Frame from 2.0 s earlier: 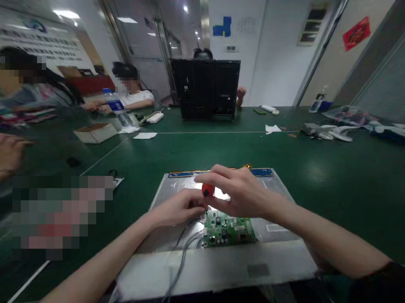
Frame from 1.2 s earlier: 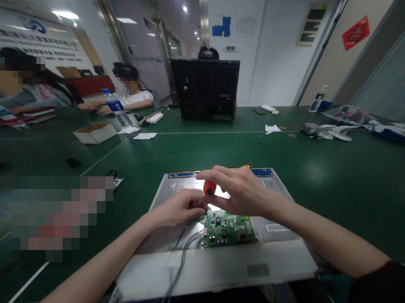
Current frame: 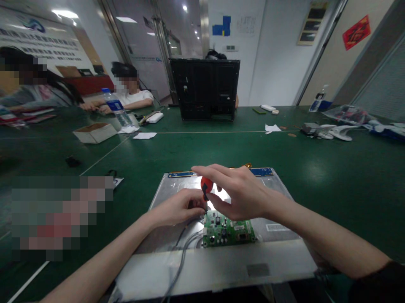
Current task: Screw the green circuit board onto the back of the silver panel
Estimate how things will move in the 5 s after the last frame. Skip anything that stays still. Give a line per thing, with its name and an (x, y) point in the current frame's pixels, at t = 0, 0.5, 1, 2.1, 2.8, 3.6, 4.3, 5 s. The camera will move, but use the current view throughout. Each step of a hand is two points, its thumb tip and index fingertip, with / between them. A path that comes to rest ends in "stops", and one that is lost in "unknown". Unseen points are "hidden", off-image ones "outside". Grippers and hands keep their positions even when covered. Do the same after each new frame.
right hand: (209, 195)/(194, 173) (204, 199)/(198, 187) (212, 194)/(191, 175) (205, 193)/(206, 184) (209, 192)/(195, 176) (206, 193)/(195, 178) (209, 193)/(193, 173) (208, 192)/(193, 175)

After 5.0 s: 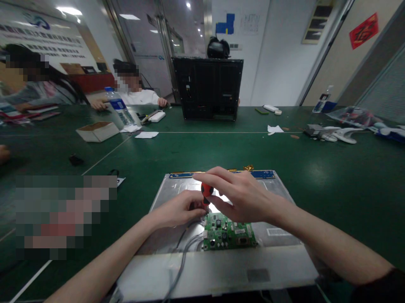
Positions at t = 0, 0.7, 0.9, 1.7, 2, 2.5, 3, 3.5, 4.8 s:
red and black screwdriver: (207, 191) (205, 184) (206, 184) (205, 177) (203, 177) (208, 183) (209, 187) (209, 194) (212, 192)
left hand: (207, 213)/(206, 213) (204, 211)/(205, 213) (204, 208)/(206, 211) (202, 204)/(208, 207) (202, 205)/(208, 206) (202, 213)/(203, 214) (204, 213)/(208, 215) (205, 214)/(206, 214) (208, 212)/(207, 217)
right hand: (210, 197)/(195, 179) (210, 190)/(195, 173) (206, 190)/(197, 177) (207, 181)/(197, 172) (206, 181)/(196, 172) (204, 188)/(200, 179) (214, 191)/(196, 180) (209, 202)/(202, 191) (214, 199)/(204, 189)

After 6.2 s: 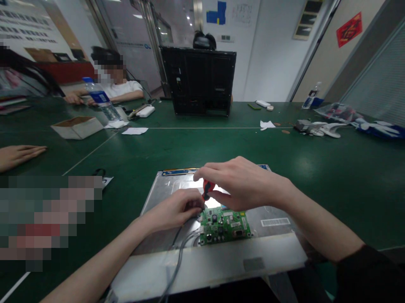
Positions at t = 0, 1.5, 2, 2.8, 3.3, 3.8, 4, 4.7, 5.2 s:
right hand: (211, 192)/(199, 184) (207, 195)/(204, 189) (207, 195)/(205, 189) (211, 195)/(205, 189) (201, 204)/(208, 187) (201, 200)/(203, 190) (202, 212)/(202, 191) (204, 194)/(201, 186) (204, 196)/(202, 188)

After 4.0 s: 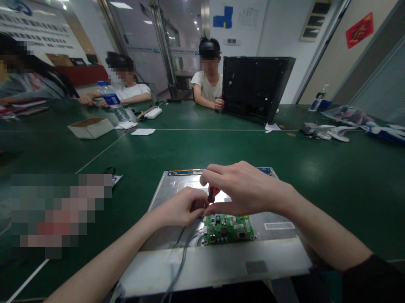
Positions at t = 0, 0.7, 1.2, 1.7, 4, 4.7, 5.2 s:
right hand: (208, 211)/(208, 191) (210, 195)/(207, 186) (210, 196)/(208, 188) (214, 196)/(209, 190) (207, 197)/(208, 191) stops

